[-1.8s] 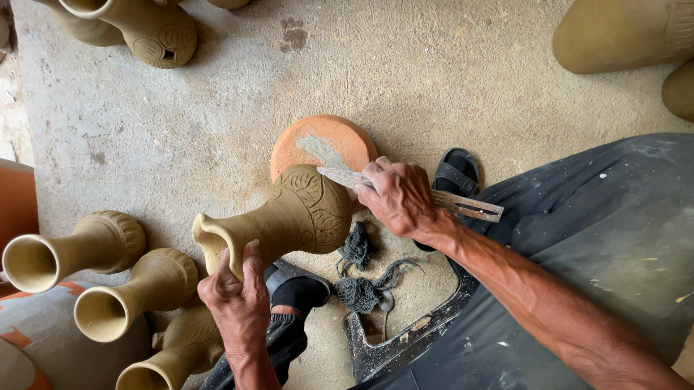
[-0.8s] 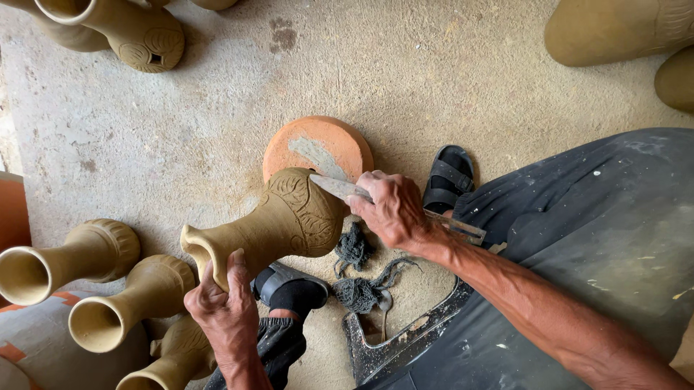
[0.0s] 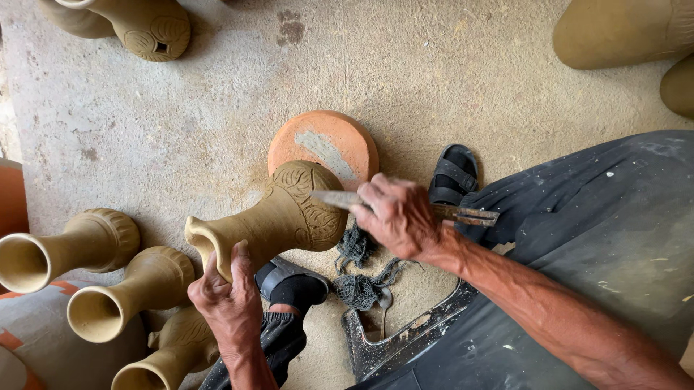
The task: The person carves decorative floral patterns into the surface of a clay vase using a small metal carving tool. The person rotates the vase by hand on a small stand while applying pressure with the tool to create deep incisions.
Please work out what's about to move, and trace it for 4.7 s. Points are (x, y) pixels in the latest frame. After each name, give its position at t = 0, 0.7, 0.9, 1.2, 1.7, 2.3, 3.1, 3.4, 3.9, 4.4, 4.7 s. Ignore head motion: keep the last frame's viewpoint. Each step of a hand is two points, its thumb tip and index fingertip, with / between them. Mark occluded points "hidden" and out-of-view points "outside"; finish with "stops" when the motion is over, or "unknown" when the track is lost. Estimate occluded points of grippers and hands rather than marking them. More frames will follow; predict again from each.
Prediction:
long pointed metal carving tool: (406, 208) (411, 186) (413, 181) (414, 189) (420, 200) (425, 205) (415, 217) (410, 220) (419, 216) (420, 214) (423, 209)
left hand: (239, 247)/(243, 244) (252, 246)/(250, 242) (252, 245)/(249, 244) (251, 245)/(248, 244) (253, 245)/(251, 241) (255, 242)/(252, 240) (265, 241)/(264, 238) (269, 240)/(266, 236) (273, 239)/(268, 235) stops
right hand: (354, 205)/(369, 205) (353, 187)/(365, 184) (355, 187)/(366, 176) (354, 194)/(365, 180) (357, 198)/(371, 192) (360, 203)/(376, 200) (349, 215)/(365, 208) (349, 215)/(360, 204) (357, 213)/(367, 200) (360, 204)/(372, 195) (363, 199)/(376, 192)

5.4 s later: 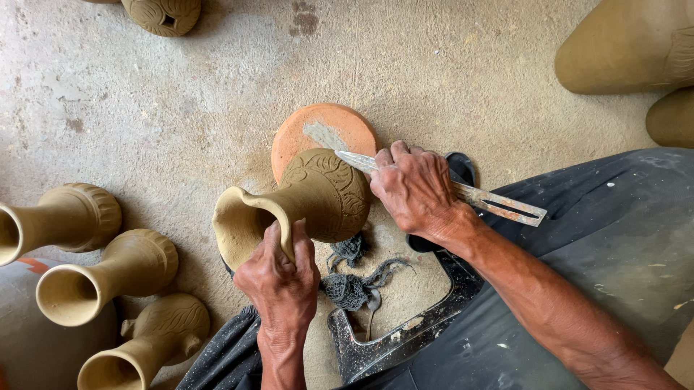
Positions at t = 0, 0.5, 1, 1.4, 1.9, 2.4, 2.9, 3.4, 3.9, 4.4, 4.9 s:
long pointed metal carving tool: (439, 186) (442, 200) (433, 202) (436, 194) (409, 192) (401, 219) (428, 212) (437, 214) (445, 214) (442, 207) (435, 205)
left hand: (298, 223)/(292, 214) (301, 223)/(295, 216) (303, 223)/(295, 218) (295, 225)/(290, 213) (286, 226)/(283, 221) (264, 225)/(257, 230) (256, 226)/(252, 229) (261, 225)/(264, 230) (281, 220)/(280, 238) (287, 220)/(281, 248) (271, 222)/(272, 236)
right hand: (374, 178)/(392, 174) (377, 191)/(391, 184) (370, 194)/(383, 190) (376, 181)/(392, 183) (370, 176)/(377, 181) (366, 195)/(370, 206) (371, 196)/(385, 191) (371, 208)/(384, 197) (379, 207)/(388, 189) (375, 209)/(386, 198) (374, 195)/(389, 191)

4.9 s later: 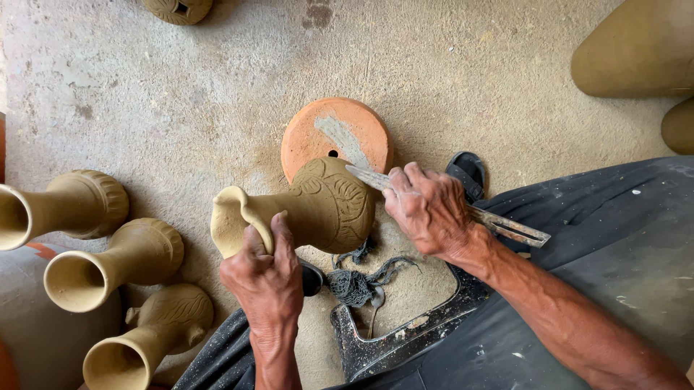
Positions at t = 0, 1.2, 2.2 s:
carved clay vase with wavy rim: (296, 214) (301, 215) (318, 221)
long pointed metal carving tool: (447, 205) (448, 231) (455, 222)
left hand: (280, 215)/(280, 230) (299, 221)/(304, 240) (338, 234)/(326, 238)
right hand: (385, 192)/(400, 188) (389, 214)/(399, 201) (393, 205)/(407, 207)

